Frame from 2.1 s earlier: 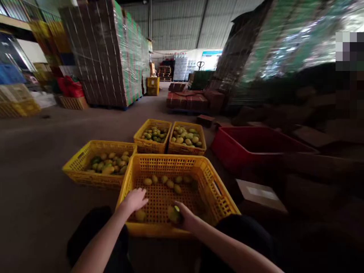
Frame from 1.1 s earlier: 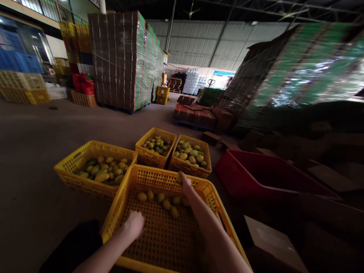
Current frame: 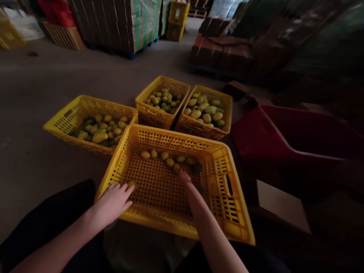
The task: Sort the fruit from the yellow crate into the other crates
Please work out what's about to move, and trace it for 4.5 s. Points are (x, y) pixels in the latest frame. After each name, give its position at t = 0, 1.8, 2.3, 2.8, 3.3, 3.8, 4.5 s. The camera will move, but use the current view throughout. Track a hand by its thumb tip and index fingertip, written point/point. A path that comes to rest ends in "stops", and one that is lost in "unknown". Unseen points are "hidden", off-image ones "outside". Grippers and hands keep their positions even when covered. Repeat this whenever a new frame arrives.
large yellow-green lemon: (177, 168) (300, 214) (308, 217) (242, 206) (191, 202) (198, 215) (191, 213)
small yellow-green lemon: hidden hidden (211, 209) (164, 166) (164, 181) (169, 193) (165, 192)
right hand: (174, 174)/(175, 171) (297, 195)/(272, 185) (307, 199)/(295, 197) (228, 188)/(224, 182) (180, 208)/(192, 180) (189, 206)/(196, 192) (183, 208)/(190, 180)

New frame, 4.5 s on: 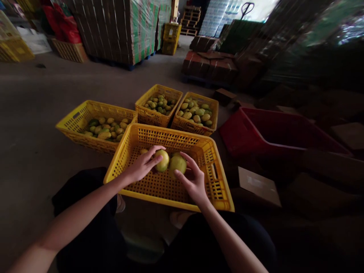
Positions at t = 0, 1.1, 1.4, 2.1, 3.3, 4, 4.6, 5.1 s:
large yellow-green lemon: (177, 165) (175, 166) (177, 164) (179, 166) (178, 171) (179, 174) stops
small yellow-green lemon: (162, 160) (161, 162) (161, 160) (163, 161) (152, 160) (149, 163) stops
left hand: (164, 156)/(166, 150) (163, 153)/(162, 169) (167, 159)/(165, 164) (169, 171)/(165, 155) (154, 150)/(159, 156) (151, 152)/(155, 155) (143, 153)/(151, 155) (150, 157)/(156, 157)
right hand: (174, 170)/(179, 153) (178, 159)/(169, 177) (177, 166)/(169, 168) (176, 169)/(178, 159) (178, 159)/(176, 163) (181, 160)/(179, 165) (184, 164)/(181, 167) (184, 163)/(181, 165)

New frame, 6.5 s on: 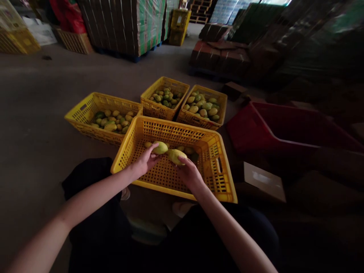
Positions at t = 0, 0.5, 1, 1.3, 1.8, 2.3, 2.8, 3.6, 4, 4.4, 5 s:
large yellow-green lemon: (177, 157) (184, 153) (182, 152) (179, 151) (178, 155) (179, 153) (179, 155) (178, 161) (188, 157) (183, 160) (171, 185)
small yellow-green lemon: (160, 148) (168, 149) (167, 145) (167, 144) (167, 146) (168, 147) (167, 149) (164, 156) (154, 149) (163, 112) hidden
left hand: (160, 144)/(160, 145) (172, 159)/(166, 148) (163, 145)/(162, 144) (161, 143)/(161, 140) (163, 143)/(164, 144) (163, 146)/(162, 143) (165, 149)/(165, 149) (169, 153)/(171, 153) (163, 152)/(159, 150) (164, 112)/(163, 114) (136, 172)/(137, 167)
right hand: (179, 156)/(178, 154) (178, 159)/(182, 148) (187, 156)/(184, 153) (187, 154)/(185, 150) (182, 158)/(178, 151) (185, 154)/(183, 152) (183, 157)/(181, 154) (179, 153)/(175, 154) (189, 148)/(186, 151) (184, 150)/(180, 154) (167, 173)/(167, 180)

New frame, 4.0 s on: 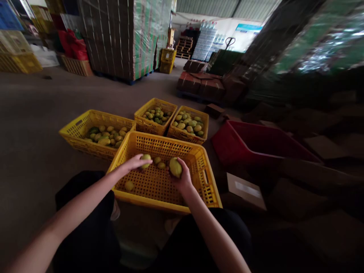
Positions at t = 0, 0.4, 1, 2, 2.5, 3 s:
large yellow-green lemon: (175, 168) (171, 170) (161, 196) hidden hidden hidden
small yellow-green lemon: (146, 161) (153, 128) hidden hidden hidden hidden
left hand: (154, 163)/(150, 162) (154, 128)/(153, 129) (127, 184)/(129, 180) (131, 182)/(134, 177) (129, 185)/(131, 179) (125, 179)/(125, 174)
right hand: (176, 159)/(173, 161) (171, 161)/(169, 165) (158, 184)/(158, 190) unknown

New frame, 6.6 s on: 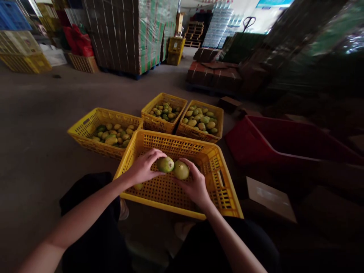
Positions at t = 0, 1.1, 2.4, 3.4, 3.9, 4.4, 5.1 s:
plump yellow-green lemon: (181, 170) (186, 168) (183, 178) (182, 178) (185, 176) (184, 175) (188, 176)
small green lemon: (166, 165) (168, 164) (157, 168) (153, 163) stops
left hand: (165, 172)/(166, 158) (172, 176)/(171, 159) (161, 156)/(166, 161) (150, 152)/(152, 155) (153, 157)/(160, 157) (153, 158)/(159, 158) (152, 159)/(159, 159)
right hand: (173, 177)/(178, 161) (177, 175)/(188, 162) (188, 161)/(179, 167) (182, 165)/(181, 168) (186, 165)/(185, 168) (189, 167)/(186, 167) (193, 167)/(190, 168)

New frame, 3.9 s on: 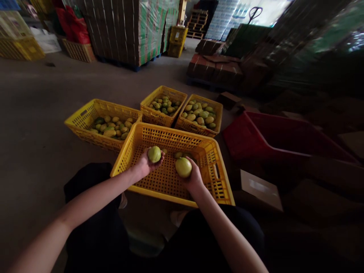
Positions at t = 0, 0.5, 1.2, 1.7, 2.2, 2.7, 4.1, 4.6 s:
right hand: (185, 157)/(183, 159) (187, 159)/(184, 159) (191, 158)/(188, 159) (192, 159)/(189, 160) (191, 159)/(189, 159) (186, 157)/(185, 158) (179, 156)/(177, 162) (182, 156)/(180, 155)

